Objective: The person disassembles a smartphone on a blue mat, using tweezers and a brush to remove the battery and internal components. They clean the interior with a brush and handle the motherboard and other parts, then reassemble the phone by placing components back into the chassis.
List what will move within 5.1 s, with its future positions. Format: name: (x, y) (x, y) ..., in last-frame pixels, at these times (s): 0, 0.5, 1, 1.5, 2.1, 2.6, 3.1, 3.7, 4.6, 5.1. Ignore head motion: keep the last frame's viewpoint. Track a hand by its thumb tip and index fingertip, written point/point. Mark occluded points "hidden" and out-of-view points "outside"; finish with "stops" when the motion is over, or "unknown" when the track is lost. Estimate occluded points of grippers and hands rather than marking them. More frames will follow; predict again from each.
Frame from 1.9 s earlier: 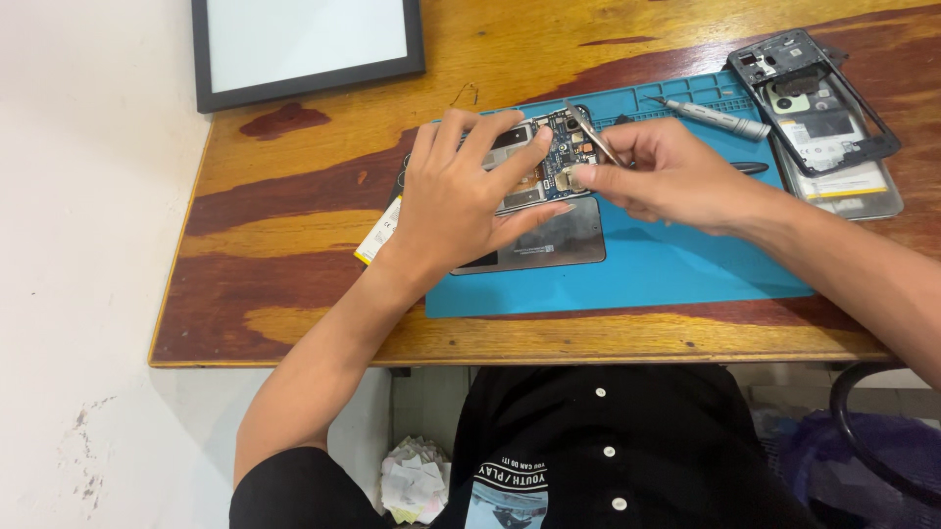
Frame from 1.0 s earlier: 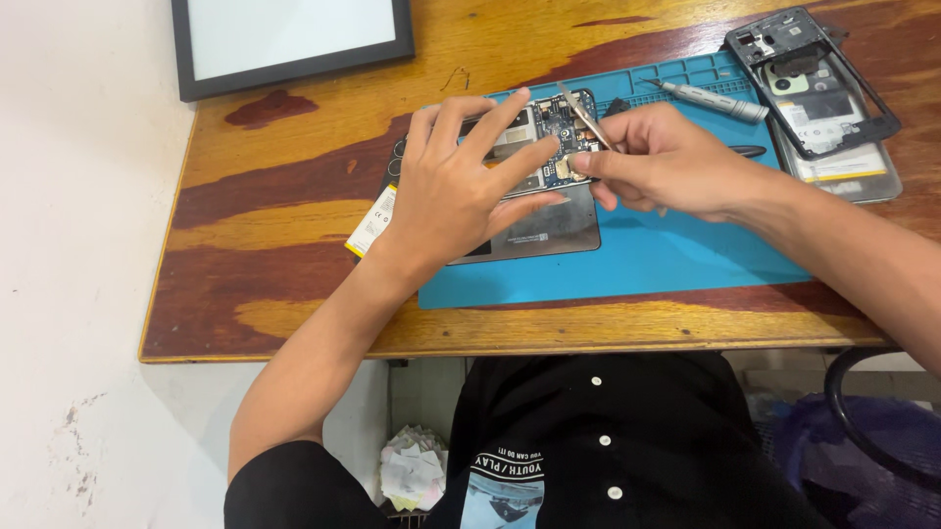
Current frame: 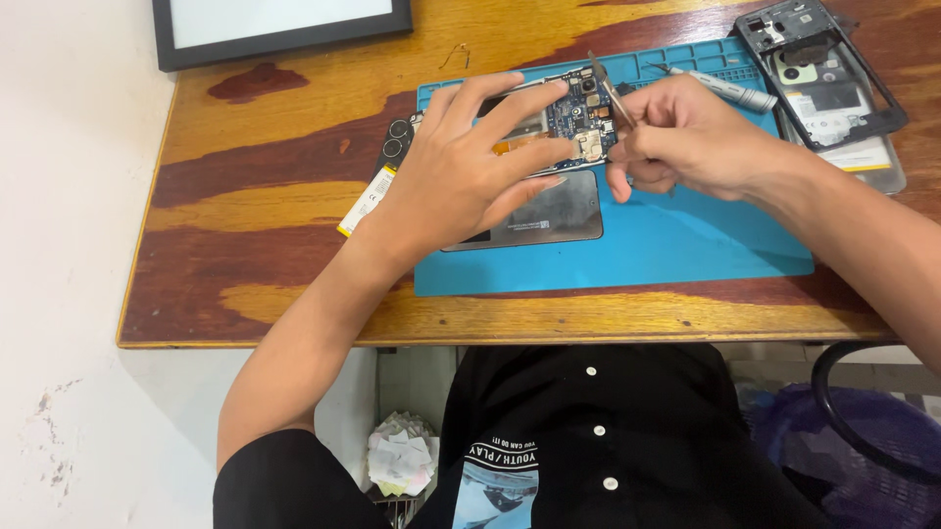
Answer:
phone chassis with motherboard: (529, 128) (530, 126) (533, 125) (534, 125) (537, 127) (536, 135) (533, 142) stops
left hand: (552, 186)/(565, 150) (548, 187)/(567, 150) (551, 187)/(570, 150) (550, 189)/(572, 151) (550, 192)/(570, 156) (543, 172)/(593, 162) (541, 181)/(592, 165) (547, 198)/(579, 164) (537, 185)/(552, 181) (547, 193)/(558, 178)
right hand: (622, 152)/(621, 162) (621, 155)/(630, 163) (623, 156)/(633, 164) (627, 155)/(634, 163) (629, 157)/(628, 167) (627, 155)/(627, 169) (623, 151)/(617, 171) (624, 154)/(627, 170) (607, 176)/(607, 181) (610, 171)/(610, 179)

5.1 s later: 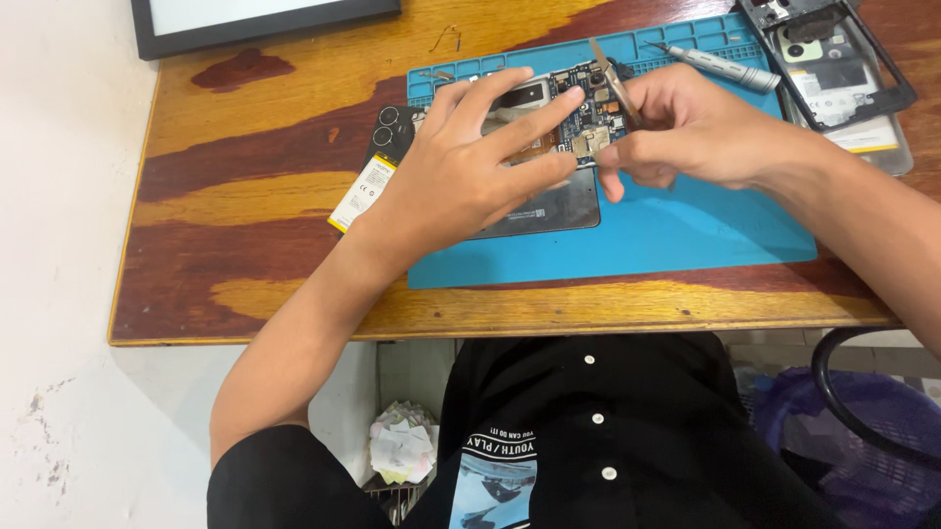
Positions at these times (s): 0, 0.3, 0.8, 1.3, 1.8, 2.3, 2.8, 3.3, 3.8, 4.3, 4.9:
phone chassis with motherboard: (535, 128) (536, 117) (521, 118) (526, 129) (527, 132) (543, 131) (549, 130) (541, 137) (547, 149) stops
thin metal pry tool: (634, 115) (643, 79) (615, 74) (596, 82) (587, 90) (572, 135) (549, 184) (538, 248) (510, 238) (533, 242) (609, 207)
left hand: (543, 179)/(554, 163) (546, 148)/(525, 135) (498, 81)/(509, 91) (502, 91)/(504, 101) (504, 97)/(505, 107) (508, 101)/(504, 114) (505, 94)/(512, 114) (510, 97)/(519, 118) (523, 104)/(530, 122) stops
right hand: (608, 156)/(608, 163) (658, 54)/(605, 104) (609, 72)/(580, 101) (595, 79)/(577, 107) (582, 85)/(566, 110) (554, 141)/(547, 144) (542, 196)/(544, 196) (539, 268)/(534, 253) (570, 242)/(530, 225) (584, 231)/(545, 222) (606, 237)/(566, 222)

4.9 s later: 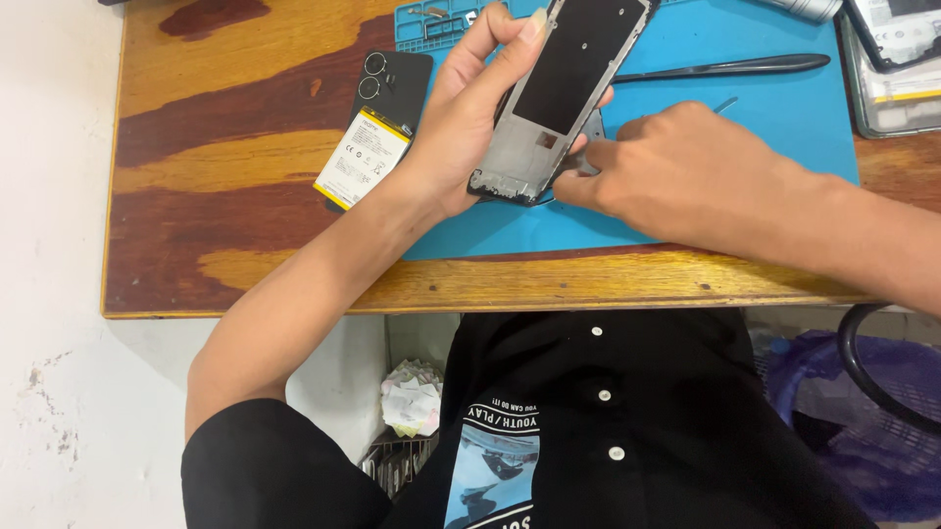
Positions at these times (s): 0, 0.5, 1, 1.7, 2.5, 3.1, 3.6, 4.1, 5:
thin metal pry tool: (625, 156) (633, 163) (627, 159) (681, 65) (701, 29) (657, 50) (629, 69) (618, 70) (688, 57)
left hand: (531, 32)/(536, 54) (533, 26)/(535, 49) (531, 22)/(537, 47) (543, 41)/(548, 65) (549, 42)/(553, 66) (553, 49)/(550, 66) (545, 50)/(544, 64) (545, 47)/(539, 64) (555, 51)/(557, 57)
right hand: (620, 191)/(577, 173) (624, 191)/(604, 174) (584, 190)/(612, 173) (656, 82)/(674, 61) (681, 56)/(689, 38) (674, 38)/(669, 39) (677, 74)/(639, 54) (670, 67)/(628, 56) (652, 98)/(611, 84)

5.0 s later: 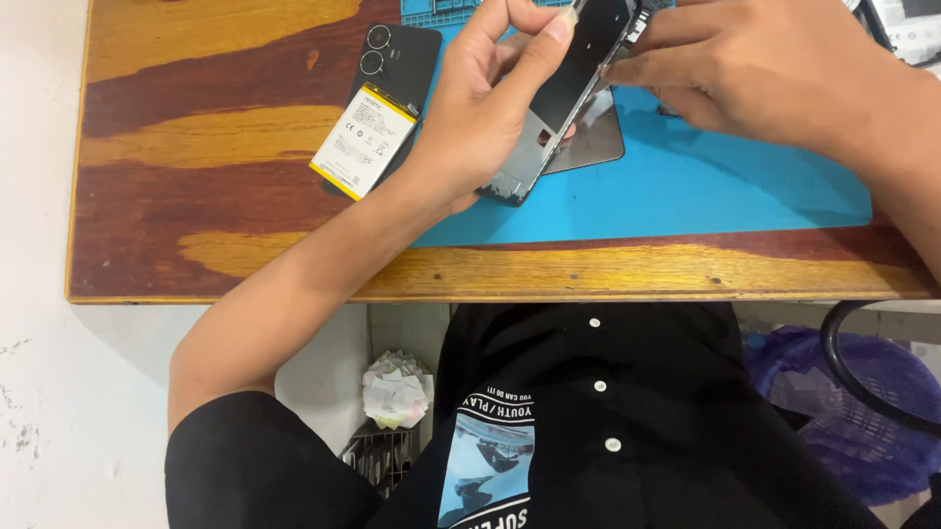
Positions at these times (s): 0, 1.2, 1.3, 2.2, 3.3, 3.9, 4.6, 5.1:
thin metal pry tool: (691, 47) (691, 62) (688, 69) (644, 127) (654, 118) (635, 146) (640, 147) (649, 157)
left hand: (560, 33)/(561, 39) (551, 28)/(556, 38) (548, 32)/(551, 43) (551, 35)/(546, 44) (560, 36)/(562, 42) (553, 35)/(551, 45) (562, 36)/(572, 43) (564, 32)/(582, 26)
right hand: (653, 87)/(613, 71) (632, 116)/(576, 105) (629, 129)/(573, 114) (600, 178)/(538, 167) (608, 178)/(548, 170) (587, 206)/(536, 187) (586, 199)/(555, 188) (579, 204)/(586, 184)

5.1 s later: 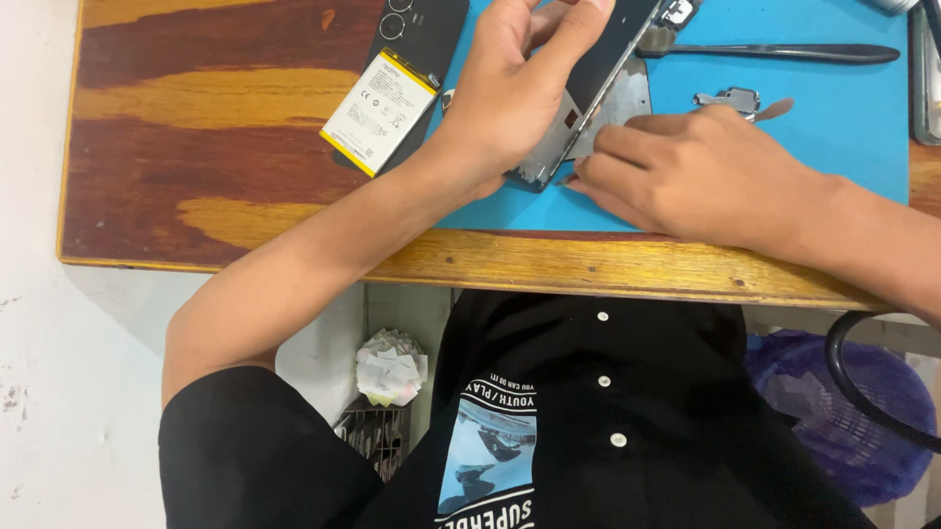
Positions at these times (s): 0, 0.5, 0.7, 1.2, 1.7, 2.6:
left hand: (600, 1)/outside (588, 6)/(603, 12) (588, 4)/(605, 16) (582, 1)/(602, 25) (586, 3)/(598, 34) (584, 5)/(598, 26)
right hand: (596, 188)/(605, 168) (577, 194)/(592, 177) (577, 195)/(588, 176) (568, 194)/(579, 176) stops

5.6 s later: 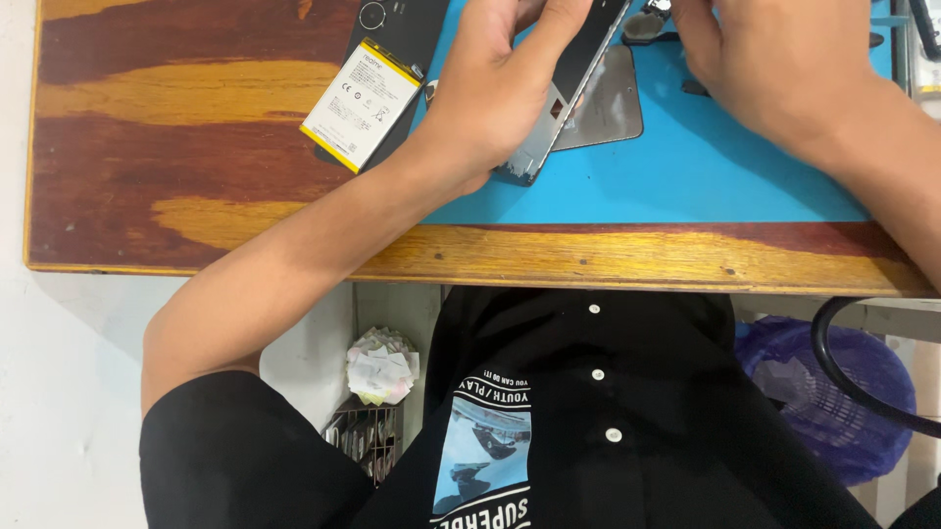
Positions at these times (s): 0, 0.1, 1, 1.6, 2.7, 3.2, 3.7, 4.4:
phone chassis with motherboard: (575, 63) (574, 63) (564, 62) (563, 62) (553, 63) (546, 62) (540, 61) (534, 15)
thin metal pry tool: hidden hidden (796, 100) (786, 112) (774, 100) (745, 129) (728, 140) hidden
left hand: outside/(600, 22) outside/(602, 15) outside/(585, 20) outside/(579, 4) outside/(559, 19) outside outside/(541, 3) outside

